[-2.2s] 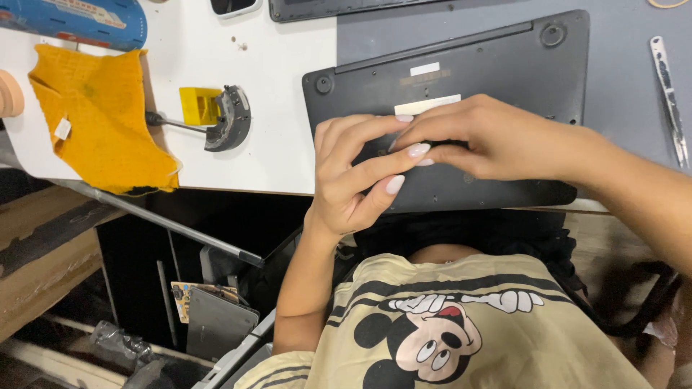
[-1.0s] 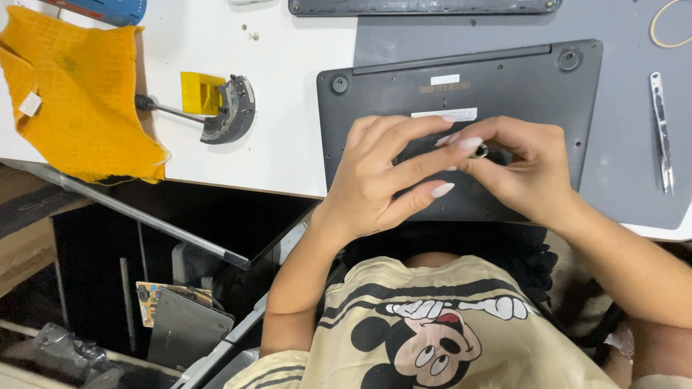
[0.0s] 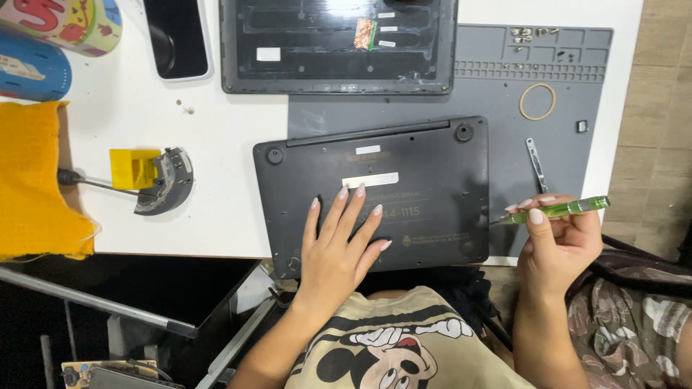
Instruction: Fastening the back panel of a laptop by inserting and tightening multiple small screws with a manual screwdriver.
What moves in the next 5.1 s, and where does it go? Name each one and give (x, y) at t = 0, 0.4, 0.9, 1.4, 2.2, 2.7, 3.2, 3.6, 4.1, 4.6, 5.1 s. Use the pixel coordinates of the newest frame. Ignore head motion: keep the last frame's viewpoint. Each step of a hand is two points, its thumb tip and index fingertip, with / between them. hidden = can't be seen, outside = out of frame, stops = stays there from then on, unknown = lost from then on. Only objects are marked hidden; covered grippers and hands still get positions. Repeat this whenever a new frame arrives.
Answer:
green precision screwdriver: (554, 211) (601, 199) (685, 106) (660, 60) (641, 75) (635, 112) (565, 113) (490, 114) (457, 125) (437, 130) (444, 129)
left hand: (388, 239)/(381, 210) (384, 236)/(379, 210) (381, 227)/(379, 207) (379, 221)/(381, 204) (378, 221)/(381, 205) (377, 226)/(378, 211) (373, 219)/(382, 204) (376, 218)/(380, 197) (374, 219)/(376, 195) (360, 209)/(373, 192) (416, 138)/(435, 115)
right hand: (533, 208)/(545, 206) (585, 189)/(588, 195) (679, 95)/(682, 99) (669, 47)/(649, 54) (668, 69)/(652, 74) (657, 119)/(649, 130) (632, 150)/(618, 158) (469, 127)/(466, 115) (437, 133)/(440, 120) (414, 132)/(425, 128) (428, 125)/(438, 133)

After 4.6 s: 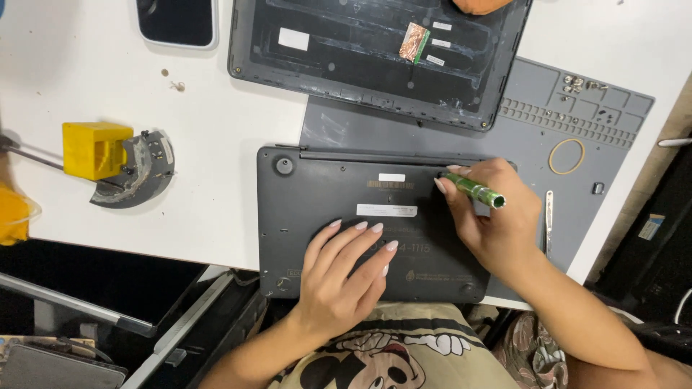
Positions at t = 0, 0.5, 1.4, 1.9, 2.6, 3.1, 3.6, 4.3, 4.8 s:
green precision screwdriver: (472, 189) (490, 200) (469, 200) (457, 202) (458, 191) (459, 192) (453, 198) (452, 194) (453, 187)
left hand: (375, 261)/(394, 247) (467, 217)/(501, 201) (449, 224)/(518, 208) (441, 219)/(515, 211) (426, 205)/(506, 199) (422, 208)/(504, 201) (425, 212)/(510, 202) (427, 206)/(506, 204) (429, 199)/(504, 195)
right hand: (447, 185)/(460, 182) (462, 179)/(472, 191) (457, 181)/(453, 180) (453, 195)/(446, 185) (453, 185)/(450, 176) (456, 178)/(446, 177) (453, 192)/(446, 170) (455, 193)/(447, 174) (449, 181)/(448, 176)

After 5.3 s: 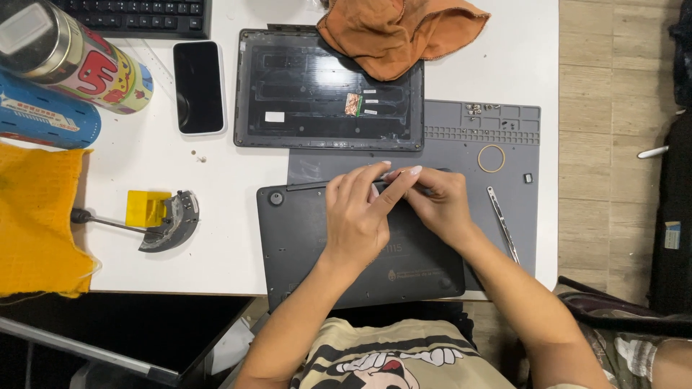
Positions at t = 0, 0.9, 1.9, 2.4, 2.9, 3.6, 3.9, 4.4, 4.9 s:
right hand: (394, 183)/(391, 180) (392, 180)/(395, 181) (385, 192)/(377, 177) (389, 180)/(390, 177) (389, 183)/(390, 186) (392, 179)/(391, 178) (390, 178)/(387, 174) (400, 175)/(400, 175) (389, 181)/(391, 186)

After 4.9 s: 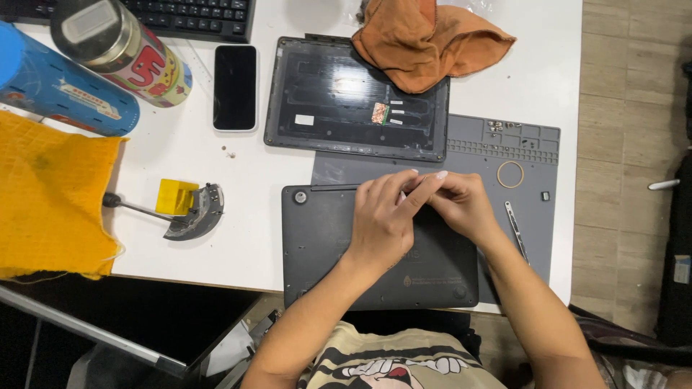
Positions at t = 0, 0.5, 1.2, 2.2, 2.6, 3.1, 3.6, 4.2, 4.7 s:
green precision screwdriver: (417, 187) (410, 188) (412, 188) (410, 189) (410, 186) (408, 186) (411, 186) (416, 190) (506, 191)
left hand: (398, 199)/(442, 178) (397, 197)/(439, 175) (399, 195)/(439, 177) (400, 194)/(439, 174) (396, 197)/(437, 175) (398, 197)/(438, 175) (400, 199)/(440, 178) (403, 199)/(440, 177) (352, 242)/(378, 229)
right hand: (411, 188)/(413, 193) (413, 192)/(408, 187) (413, 189)/(415, 194) (413, 188)/(413, 184) (412, 192)/(415, 186) (415, 192)/(414, 188) (414, 193)/(409, 187) (416, 187)/(419, 182) (483, 189)/(489, 186)

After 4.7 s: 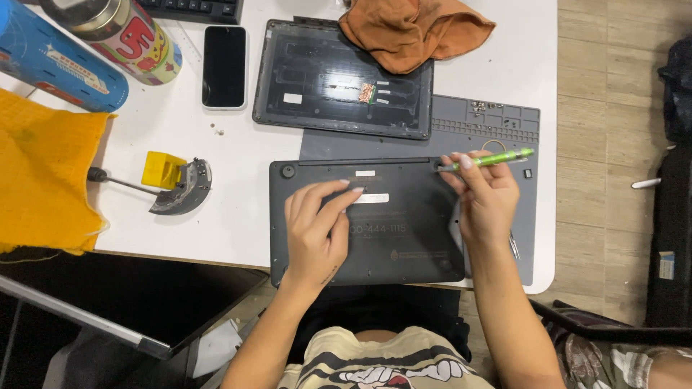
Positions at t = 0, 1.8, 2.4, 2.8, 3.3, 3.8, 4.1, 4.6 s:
green precision screwdriver: (487, 160) hidden (531, 287) (514, 258) (498, 249) (489, 228) (490, 236) (483, 218)
left hand: (336, 206)/(361, 191) (306, 244)/(320, 237) (291, 232)/(293, 220) (287, 228)/(271, 210) (284, 230)/(269, 214) (286, 226)/(272, 212) (279, 226)/(273, 211) (258, 232)/(258, 216)
right hand: (464, 158)/(471, 156) (622, 370)/outside (531, 279)/(504, 284) (503, 250)/(494, 244) (487, 243)/(485, 238) (483, 219)/(482, 227) (484, 230)/(491, 232) (489, 221)/(490, 215)

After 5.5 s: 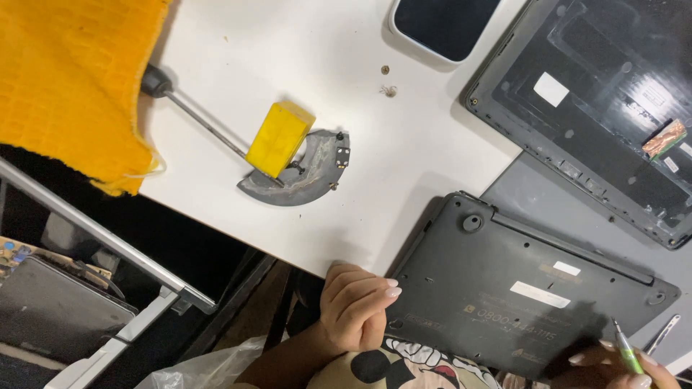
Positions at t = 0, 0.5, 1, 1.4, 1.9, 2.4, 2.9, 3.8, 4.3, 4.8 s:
left hand: (375, 293)/(394, 291) (378, 285)/(395, 286) (368, 304)/(390, 289) (363, 310)/(387, 298) (364, 303)/(389, 296) (365, 312)/(391, 301) (358, 305)/(384, 306) (370, 294)/(389, 292) (372, 295)/(397, 287) (380, 303)/(400, 290)

